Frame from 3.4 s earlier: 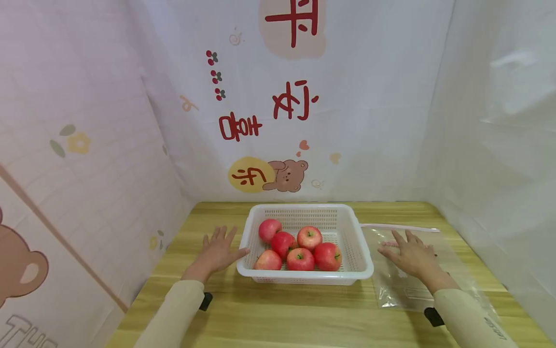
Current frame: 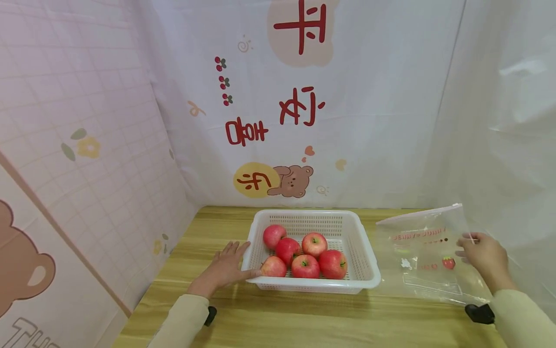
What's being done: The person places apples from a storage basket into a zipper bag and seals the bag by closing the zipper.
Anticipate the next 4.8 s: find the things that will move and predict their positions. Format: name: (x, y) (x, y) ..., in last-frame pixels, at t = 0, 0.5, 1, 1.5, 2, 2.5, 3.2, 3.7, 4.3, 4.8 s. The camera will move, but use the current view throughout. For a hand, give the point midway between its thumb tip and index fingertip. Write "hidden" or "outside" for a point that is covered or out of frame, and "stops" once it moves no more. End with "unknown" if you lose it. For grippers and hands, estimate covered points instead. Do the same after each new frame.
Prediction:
clear zipper bag: (426, 254) (421, 226) (422, 210) (405, 215) (385, 223) (374, 224) (366, 226) (360, 232) (360, 237) (360, 242)
right hand: (467, 239) (461, 215) (462, 206) (450, 224) (424, 239) (409, 247) (398, 258) (390, 261) (387, 264) (383, 267)

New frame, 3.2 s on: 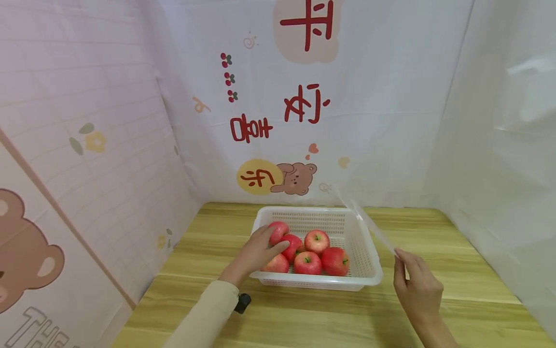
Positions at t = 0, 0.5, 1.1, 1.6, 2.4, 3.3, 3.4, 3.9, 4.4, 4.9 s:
clear zipper bag: (369, 224) (363, 230) (364, 235) (363, 240) (363, 245) (369, 250) (370, 250) (363, 240) (372, 245) (371, 245)
left hand: (285, 237) (309, 219) (325, 213) (330, 220) (335, 225) (338, 241) (340, 242) (342, 244) (335, 248) (350, 253)
right hand: (401, 256) (393, 259) (390, 262) (386, 265) (363, 231) (379, 225) (379, 226) (373, 255) (397, 238) (382, 240)

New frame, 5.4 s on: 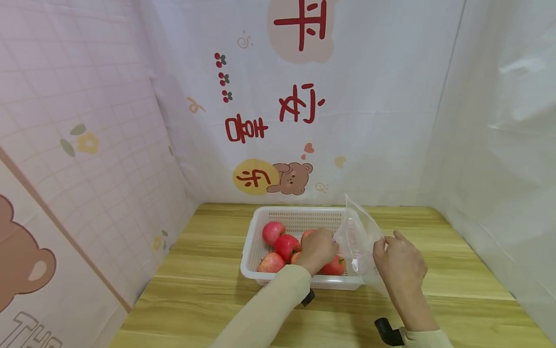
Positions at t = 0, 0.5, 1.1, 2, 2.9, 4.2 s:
clear zipper bag: (368, 244) (368, 242) (370, 244) (373, 246) (368, 247) (379, 250)
left hand: (335, 248) (335, 249) (339, 250) (298, 234) (333, 251) (339, 247)
right hand: (383, 242) (369, 253) (384, 241) (384, 240) (372, 241) (377, 248)

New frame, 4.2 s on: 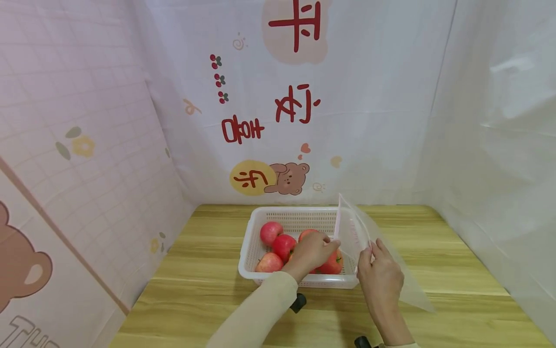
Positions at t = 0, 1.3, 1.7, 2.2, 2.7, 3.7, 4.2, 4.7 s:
clear zipper bag: (375, 247) (381, 248) (382, 248) stops
red-yellow apple: (269, 264) (269, 264) (269, 264) (274, 262) (277, 262) (296, 229) (321, 226) (351, 228)
left hand: (336, 246) (278, 248) (278, 256) (275, 264) (280, 264) (299, 224) (324, 219) (355, 222)
right hand: (373, 245) (385, 247) stops

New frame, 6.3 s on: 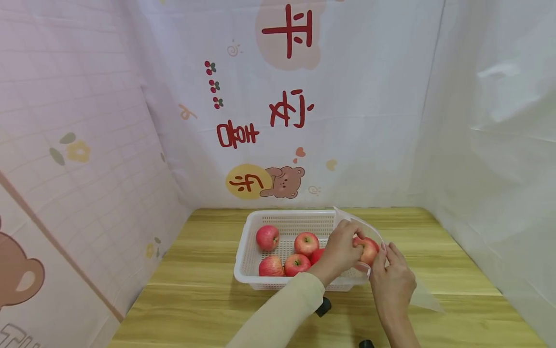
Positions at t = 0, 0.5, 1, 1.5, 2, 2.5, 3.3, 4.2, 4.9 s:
red-yellow apple: (366, 251) (371, 249) (388, 253) (406, 257) stops
left hand: (364, 246) (362, 242) (357, 240) (331, 238) (294, 231) (276, 238) (273, 253) (275, 263) (275, 265)

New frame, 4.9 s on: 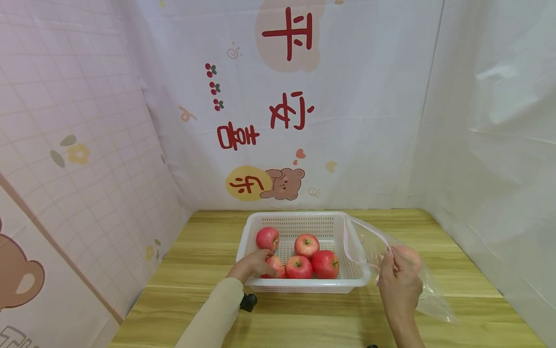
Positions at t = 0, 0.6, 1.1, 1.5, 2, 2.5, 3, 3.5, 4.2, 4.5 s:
red apple: (273, 268) (275, 268) (276, 259) (281, 247) (292, 244) (306, 241) (322, 236) (340, 236) (360, 241) (364, 244)
left hand: (275, 267) (279, 266) (282, 253) (286, 243) (297, 238) (309, 235) (326, 231) (344, 230) (366, 241) (371, 244)

